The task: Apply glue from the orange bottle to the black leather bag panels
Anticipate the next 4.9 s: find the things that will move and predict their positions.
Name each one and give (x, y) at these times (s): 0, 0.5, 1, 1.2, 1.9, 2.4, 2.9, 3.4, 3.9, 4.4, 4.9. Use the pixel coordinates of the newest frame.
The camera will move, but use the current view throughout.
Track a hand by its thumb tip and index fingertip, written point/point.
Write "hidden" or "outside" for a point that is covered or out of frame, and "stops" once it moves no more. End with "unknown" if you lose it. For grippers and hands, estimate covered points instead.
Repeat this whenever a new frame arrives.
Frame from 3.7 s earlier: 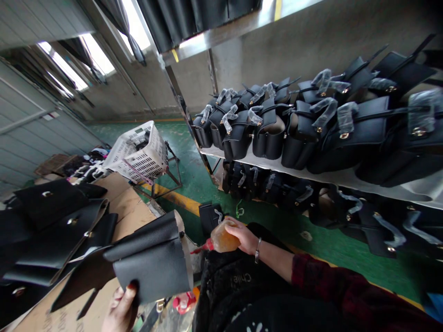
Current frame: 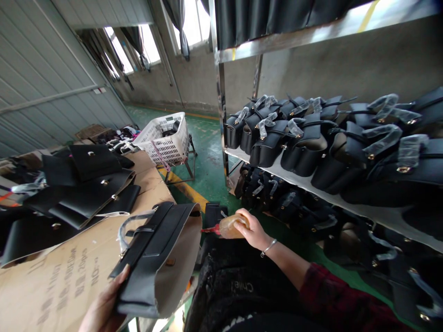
orange glue bottle with red nozzle: (230, 227) (228, 217) (231, 228) (230, 218) (233, 246) (235, 232) (231, 225) (234, 242) (234, 248) (234, 237) (235, 266)
left hand: (141, 272)/(137, 269) (141, 272)/(140, 266) (142, 275)/(142, 260) (144, 274)/(144, 263) (147, 275)/(146, 268) (148, 276)/(148, 264) (148, 275)/(148, 264) (148, 274)/(148, 266) (147, 274)/(146, 268) (148, 274)/(150, 263) (148, 274)/(149, 263)
right hand: (235, 222)/(235, 217) (232, 214)/(233, 211) (234, 221)/(235, 218) (233, 214)/(234, 210) (236, 236)/(236, 233) (239, 225)/(240, 222) (234, 218)/(236, 216) (239, 232)/(238, 230) (237, 239)/(238, 235) (236, 230)/(238, 227) (239, 254)/(237, 250)

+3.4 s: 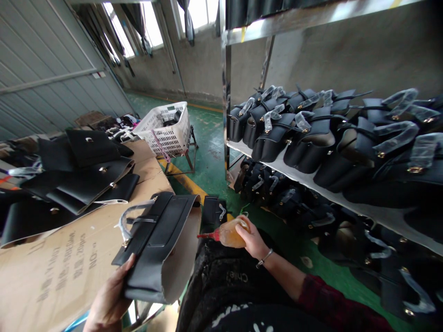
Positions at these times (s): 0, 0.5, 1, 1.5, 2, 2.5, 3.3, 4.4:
orange glue bottle with red nozzle: (230, 234) (230, 239) (231, 230) (231, 257) (233, 239) (234, 264) (233, 264) (242, 238)
black leather handbag: (161, 246) (162, 246) (163, 246) (164, 245) (163, 245) (166, 243) (168, 243) (161, 225)
left hand: (144, 261)/(144, 253) (143, 261)/(142, 255) (144, 261)/(146, 251) (144, 261)/(146, 251) (145, 260)/(149, 253) (145, 260)/(150, 251) (146, 258)/(152, 248) (123, 232)/(128, 230)
right hand: (236, 225)/(236, 222) (234, 232)/(235, 227) (234, 223)/(236, 220) (235, 246)/(233, 242) (237, 233)/(238, 227) (237, 254)/(237, 249) (236, 252)/(235, 248) (248, 226)/(243, 227)

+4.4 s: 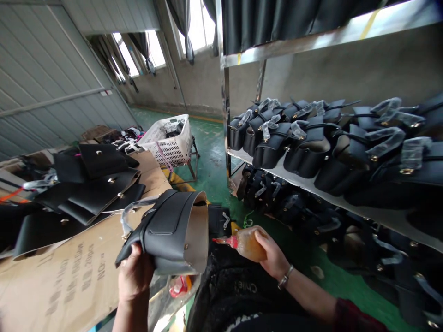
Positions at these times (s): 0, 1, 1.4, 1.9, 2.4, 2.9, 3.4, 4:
orange glue bottle with red nozzle: (249, 243) (256, 233) (240, 222) (235, 224) (236, 221) (236, 231) (233, 260) (217, 270)
black leather handbag: (170, 231) (172, 219) (174, 221) (173, 221) (175, 221) (175, 221) (180, 228) (180, 237)
left hand: (136, 238)/(139, 237) (154, 230)/(157, 228) (154, 239)/(156, 229) (152, 241)/(153, 228) (154, 238)/(155, 227) (155, 238)/(157, 229) (169, 261)/(169, 256) (185, 284)/(188, 291)
right hand: (254, 231)/(249, 233) (263, 222)/(258, 223) (245, 214)/(245, 215) (237, 217)/(239, 215) (238, 215)/(240, 214) (239, 222)/(239, 221) (237, 240)/(222, 237) (220, 253)/(217, 229)

